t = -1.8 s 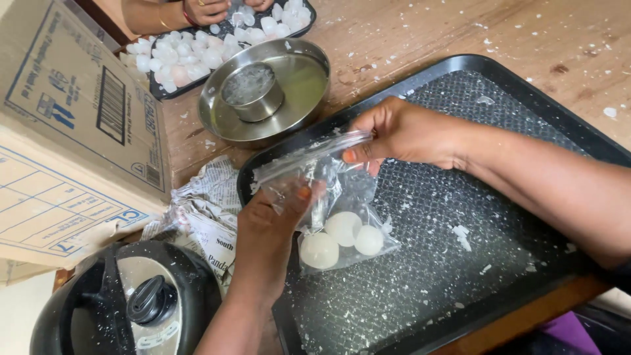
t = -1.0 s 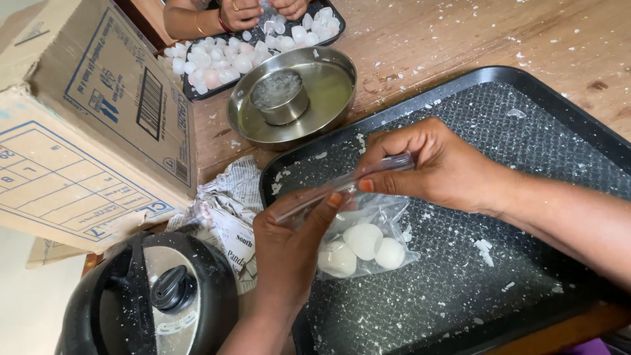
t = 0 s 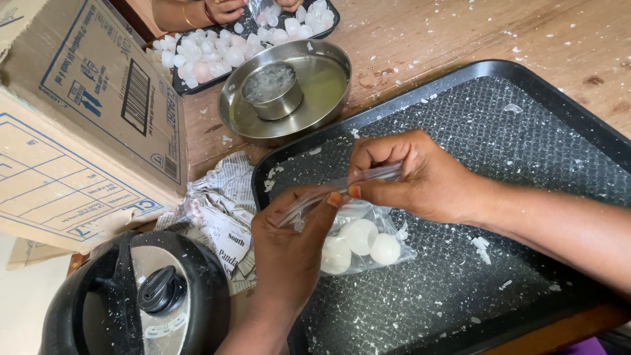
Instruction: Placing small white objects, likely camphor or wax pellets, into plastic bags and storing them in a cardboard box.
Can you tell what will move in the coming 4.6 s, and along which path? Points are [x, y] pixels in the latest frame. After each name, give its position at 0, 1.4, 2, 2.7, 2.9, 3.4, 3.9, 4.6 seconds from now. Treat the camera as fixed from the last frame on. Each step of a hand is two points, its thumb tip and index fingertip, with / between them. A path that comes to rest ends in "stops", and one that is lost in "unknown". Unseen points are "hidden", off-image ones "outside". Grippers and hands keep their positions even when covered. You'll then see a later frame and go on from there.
clear zip bag with three white balls: [355, 222] [345, 207] [349, 210] [347, 216] [348, 218] [341, 204] [355, 201] outside
left hand: [336, 200]/[338, 195] [268, 181]/[307, 176] [314, 192]/[323, 185] [331, 200]/[334, 194] [329, 200]/[332, 193] [291, 191]/[299, 181] [291, 190]/[316, 190] outside
right hand: [355, 196]/[354, 197] [370, 154]/[381, 159] [371, 167]/[367, 168] [364, 182]/[362, 184] [364, 188]/[359, 188] [378, 151]/[374, 149] [372, 166]/[370, 171] outside

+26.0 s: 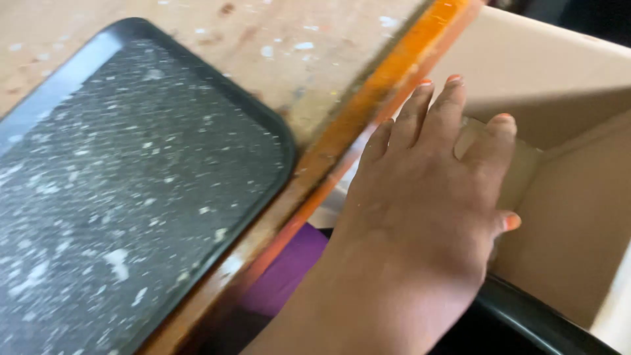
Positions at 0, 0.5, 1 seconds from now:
left hand: [504, 217]/[492, 119] outside outside

